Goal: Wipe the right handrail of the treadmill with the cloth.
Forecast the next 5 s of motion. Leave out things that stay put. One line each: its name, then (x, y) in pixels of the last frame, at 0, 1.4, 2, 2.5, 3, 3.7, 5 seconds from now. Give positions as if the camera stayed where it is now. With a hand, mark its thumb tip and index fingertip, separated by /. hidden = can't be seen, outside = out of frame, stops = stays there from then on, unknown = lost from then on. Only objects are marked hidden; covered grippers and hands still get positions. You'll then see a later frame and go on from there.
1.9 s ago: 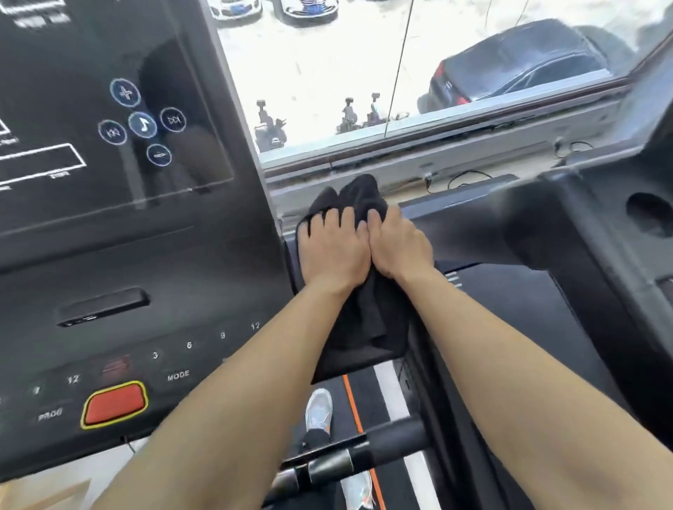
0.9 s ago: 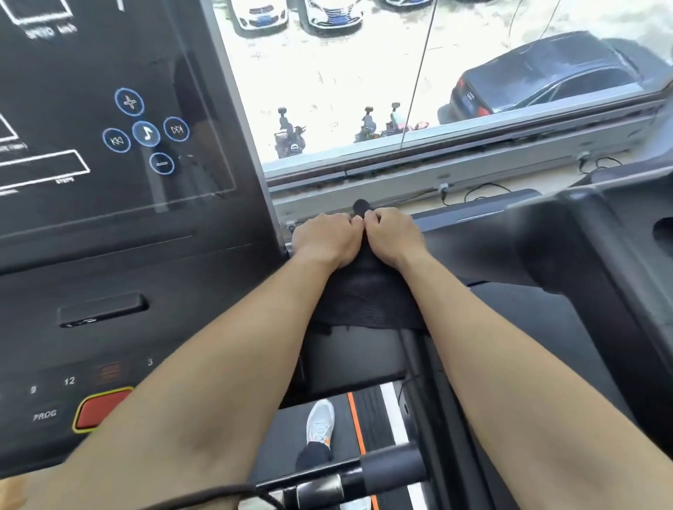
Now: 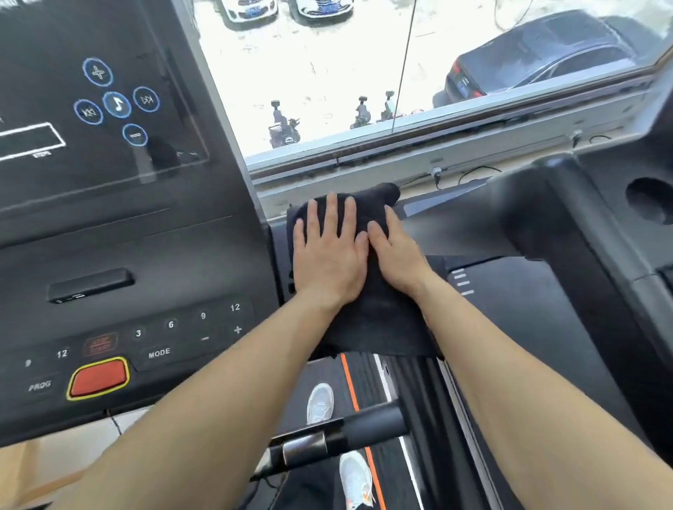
black cloth: (366, 280) (423, 402) (430, 432) (432, 432) outside outside outside
left hand: (360, 232)/(344, 201) (424, 381)/(394, 383) (420, 416)/(398, 387) (426, 378)/(383, 371) outside/(420, 481) outside/(427, 492) outside
right hand: (370, 225)/(384, 207) (432, 338)/(400, 342) (441, 431)/(450, 389) (447, 382)/(424, 376) outside/(468, 480) outside outside

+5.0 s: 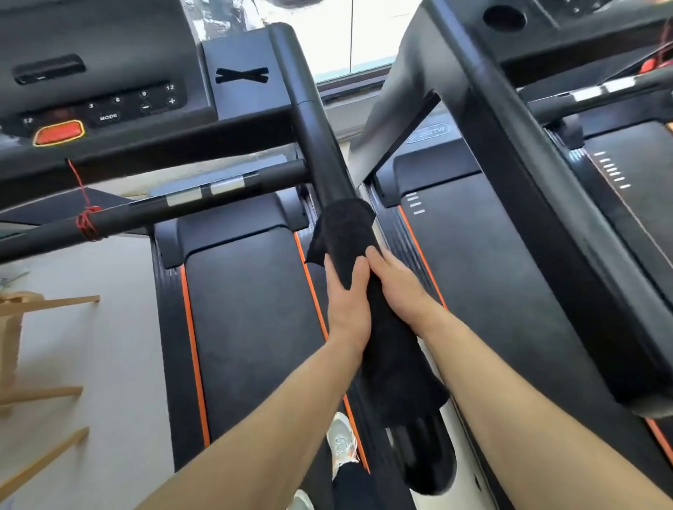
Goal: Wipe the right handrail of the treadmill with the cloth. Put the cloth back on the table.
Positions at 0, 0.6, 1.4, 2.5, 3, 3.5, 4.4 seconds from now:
black cloth: (376, 310) (397, 371) (418, 436) (422, 443) (414, 427) (424, 459) outside
left hand: (369, 255)/(342, 246) (388, 313)/(350, 289) (424, 401)/(374, 367) (405, 447)/(378, 393) (416, 456)/(391, 424) (403, 452)/(428, 448) outside
right hand: (366, 249)/(351, 250) (394, 310)/(383, 324) (428, 389)/(410, 390) (427, 499)/(446, 447) (440, 441)/(424, 416) (444, 411)/(422, 399) outside

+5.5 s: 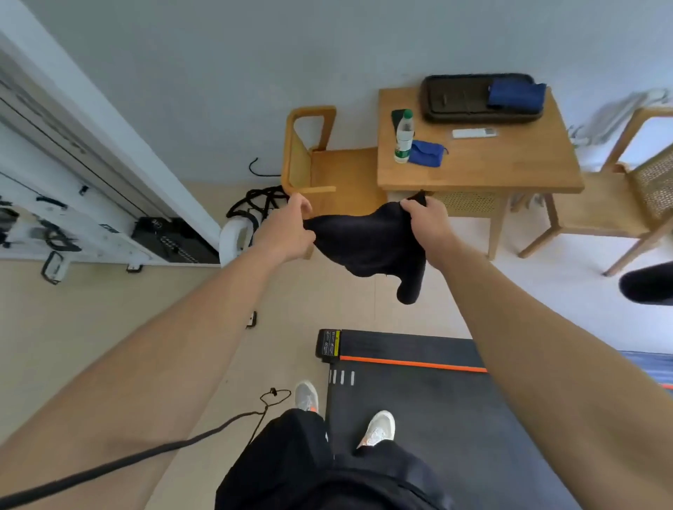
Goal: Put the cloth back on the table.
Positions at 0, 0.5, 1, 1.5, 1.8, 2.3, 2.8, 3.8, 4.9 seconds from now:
black cloth: (370, 244) (251, 269) (194, 247) (241, 190) (292, 169) (352, 172) (452, 172) (510, 75) (470, 157)
left hand: (307, 231)/(309, 211) (210, 246)/(211, 249) (163, 216)/(166, 216) (228, 166)/(230, 167) (294, 152)/(298, 155) (365, 153)/(371, 162) (473, 144)/(470, 157) (505, 68)/(508, 62) (460, 162)/(458, 157)
right hand: (402, 201)/(402, 211) (249, 226)/(251, 237) (201, 211)/(202, 217) (264, 171)/(263, 174) (292, 149)/(293, 150) (365, 165)/(370, 160) (472, 158)/(463, 160) (533, 65)/(528, 68) (478, 160)/(483, 153)

